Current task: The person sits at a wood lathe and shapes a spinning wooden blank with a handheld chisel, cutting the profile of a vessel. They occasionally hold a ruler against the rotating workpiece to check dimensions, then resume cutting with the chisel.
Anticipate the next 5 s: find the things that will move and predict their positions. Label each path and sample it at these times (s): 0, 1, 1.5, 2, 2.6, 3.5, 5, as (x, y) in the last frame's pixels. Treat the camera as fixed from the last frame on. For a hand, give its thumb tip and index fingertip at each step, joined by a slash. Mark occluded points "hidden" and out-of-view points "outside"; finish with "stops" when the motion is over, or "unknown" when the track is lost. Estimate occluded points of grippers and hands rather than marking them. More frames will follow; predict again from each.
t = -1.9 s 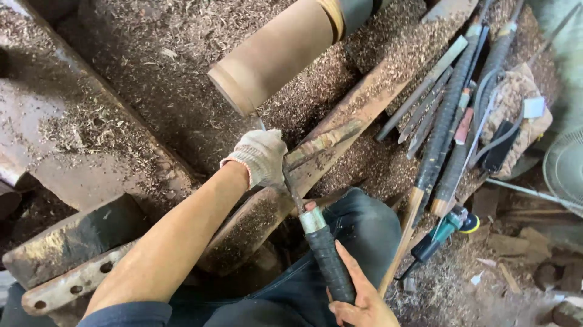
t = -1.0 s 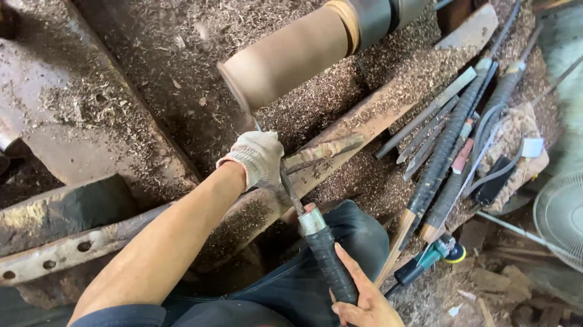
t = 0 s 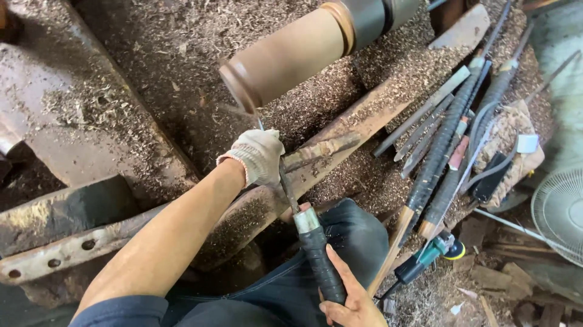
long chisel with black-wrapped handle: (308, 224) (303, 222) (305, 218) (312, 214) (303, 218) (314, 213) (290, 225)
left hand: (272, 179)/(268, 163) (272, 178)/(268, 159) (270, 178)/(263, 159) (271, 176)/(264, 158) (271, 171)/(265, 157) (272, 172)/(264, 155) (257, 168)/(254, 156)
right hand: (322, 310)/(328, 246) (310, 307)/(322, 243) (320, 301)/(325, 237) (335, 294)/(336, 236) (315, 300)/(325, 243) (334, 291)/(334, 234) (298, 314)/(310, 252)

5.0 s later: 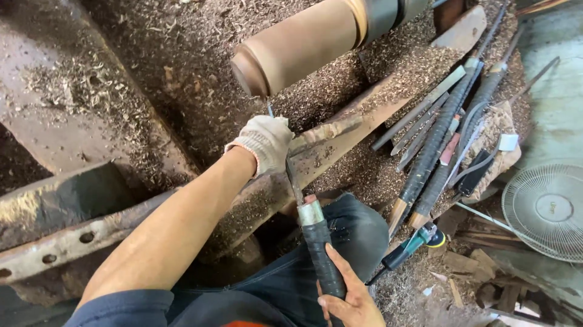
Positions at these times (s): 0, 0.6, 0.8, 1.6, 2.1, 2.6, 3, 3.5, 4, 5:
long chisel with black-wrapped handle: (312, 218) (326, 210) (327, 209) (317, 214) (322, 209) (326, 205) (323, 205) (315, 210) (317, 207) (320, 205)
right hand: (319, 304)/(328, 244) (345, 286)/(344, 233) (346, 286)/(346, 234) (327, 299)/(333, 243) (337, 290)/(339, 238) (344, 283)/(344, 232) (340, 283)/(341, 230) (329, 293)/(333, 238) (330, 290)/(335, 238) (333, 286)/(337, 232)

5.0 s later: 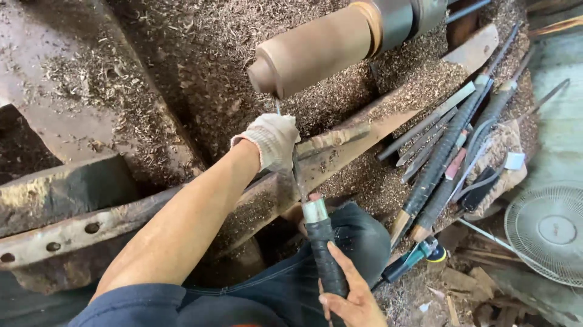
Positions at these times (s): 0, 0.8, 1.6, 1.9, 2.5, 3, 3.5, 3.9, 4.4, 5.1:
long chisel with black-wrapped handle: (316, 215) (324, 212) (325, 209) (320, 212) (325, 211) (330, 208) (320, 213) (325, 210) (335, 207) (326, 211)
right hand: (322, 302)/(331, 246) (332, 294)/(339, 243) (335, 292)/(341, 237) (327, 294)/(335, 241) (332, 291)/(339, 239) (341, 290)/(344, 234) (326, 291)/(333, 240) (333, 290)/(339, 237) (348, 286)/(349, 232) (330, 290)/(339, 238)

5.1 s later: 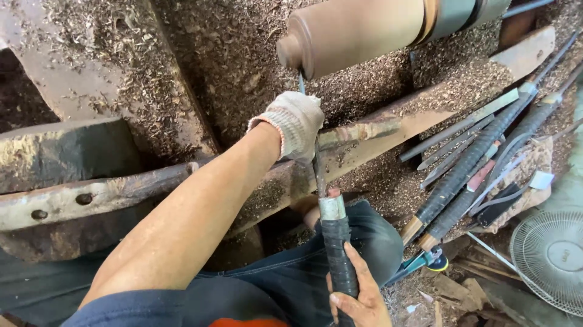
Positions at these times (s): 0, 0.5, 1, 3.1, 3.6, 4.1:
long chisel with black-wrapped handle: (333, 212) (341, 210) (334, 209) (307, 244) (307, 244) hidden
thin pale-blue ruler: (494, 184) (494, 184) (494, 184) (494, 184) (526, 254) (506, 253)
right hand: (332, 299)/(348, 246) (344, 296)/(355, 240) (335, 299)/(350, 244) (317, 237)/(312, 228) (414, 267)/(430, 263) (513, 256)/(512, 256)

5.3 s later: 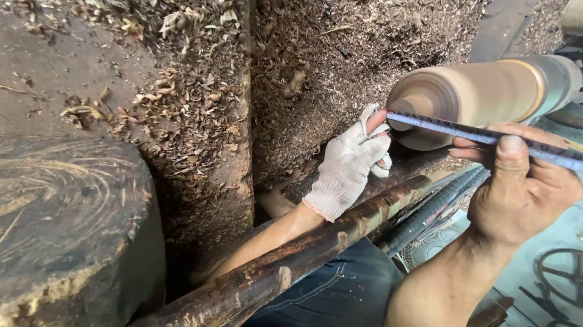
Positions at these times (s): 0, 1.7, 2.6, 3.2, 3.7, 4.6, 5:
long chisel with black-wrapped handle: hidden hidden (278, 199) (316, 251) (332, 266) (314, 247) (320, 243)
thin pale-blue ruler: (483, 135) hidden (464, 247) stops
left hand: (383, 141)/(385, 115) (350, 154)/(342, 123) (361, 63)/(363, 15) outside outside (397, 196)/(428, 180) (388, 200)/(389, 173)

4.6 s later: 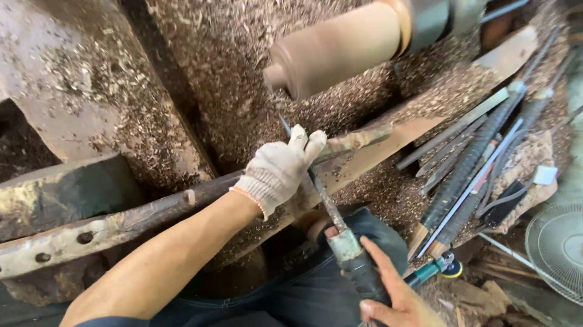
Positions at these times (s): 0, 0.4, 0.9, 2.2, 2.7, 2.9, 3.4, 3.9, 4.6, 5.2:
long chisel with black-wrapped handle: (344, 245) (345, 229) (346, 229) (350, 226) (356, 223) (353, 223) (345, 226) (344, 271) (334, 234) (321, 225)
left hand: (298, 161)/(317, 137) (307, 168)/(299, 149) (310, 167)/(303, 149) (312, 165)/(306, 144) (315, 163)/(308, 145) (315, 164)/(309, 147) (312, 164)/(308, 146) (269, 102)/(254, 77) (300, 169)/(322, 142) (298, 165)/(297, 153)
right hand: (364, 308)/(362, 244) (358, 294)/(359, 229) (361, 293)/(361, 229) (367, 292)/(368, 228) (374, 285)/(372, 222) (371, 287)/(370, 224) (356, 291)/(362, 229) (373, 322)/(373, 280) outside/(350, 261) (317, 315)/(333, 247)

